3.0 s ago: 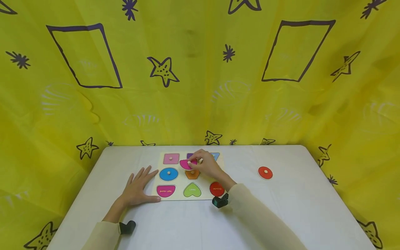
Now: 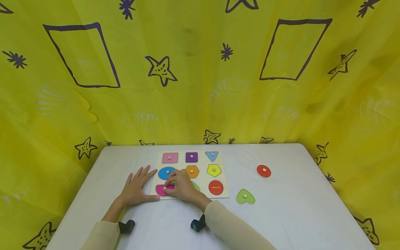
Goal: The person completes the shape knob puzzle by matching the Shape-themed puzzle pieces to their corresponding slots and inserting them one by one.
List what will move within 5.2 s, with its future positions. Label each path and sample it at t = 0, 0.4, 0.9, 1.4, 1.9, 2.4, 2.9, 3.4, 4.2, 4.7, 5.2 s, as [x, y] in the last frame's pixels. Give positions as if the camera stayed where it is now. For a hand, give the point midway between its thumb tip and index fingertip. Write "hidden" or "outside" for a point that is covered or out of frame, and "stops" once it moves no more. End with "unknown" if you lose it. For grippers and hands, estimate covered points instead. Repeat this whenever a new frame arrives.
right hand: [166, 190] [166, 190] [166, 190] [164, 185] [176, 180] [203, 176] [226, 177] [241, 184] [246, 194] [247, 197] [247, 197]

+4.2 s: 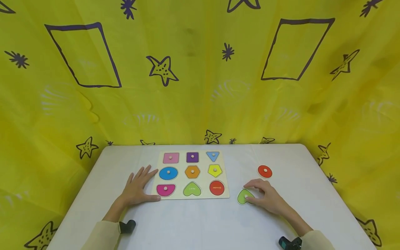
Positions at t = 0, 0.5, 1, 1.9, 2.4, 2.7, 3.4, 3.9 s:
green heart puzzle piece: [246, 197] [246, 197] [246, 197] [244, 194] [238, 184] [232, 180] [215, 175] [202, 180]
right hand: [247, 194] [248, 197] [248, 197] [247, 194] [240, 185] [234, 181] [218, 176] [204, 180]

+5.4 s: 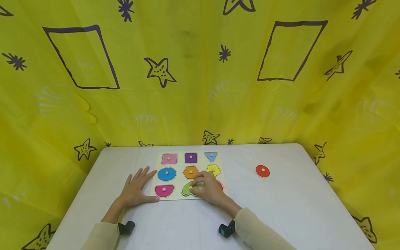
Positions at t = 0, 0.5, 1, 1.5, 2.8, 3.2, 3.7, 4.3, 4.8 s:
right hand: [193, 189] [193, 190] [193, 190] [192, 190] [206, 180] [220, 171] [242, 165] [258, 167] [262, 170]

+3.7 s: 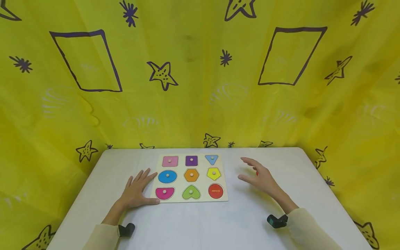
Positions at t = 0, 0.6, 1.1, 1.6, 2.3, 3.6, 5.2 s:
red circle puzzle piece: [263, 174] [263, 174] [263, 174] [263, 174] [264, 174] [259, 173] [237, 172]
right hand: [243, 168] [259, 170] [263, 173] [265, 174] [266, 174] [263, 172] [240, 173]

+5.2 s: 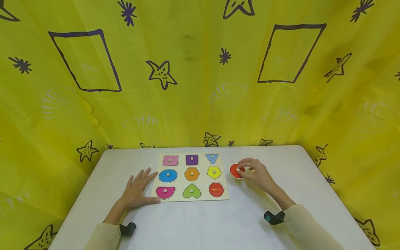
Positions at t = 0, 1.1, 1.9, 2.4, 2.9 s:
red circle puzzle piece: [238, 171] [219, 184] [217, 189] [216, 189] hidden
right hand: [240, 171] [222, 184] [219, 190] [219, 190] unknown

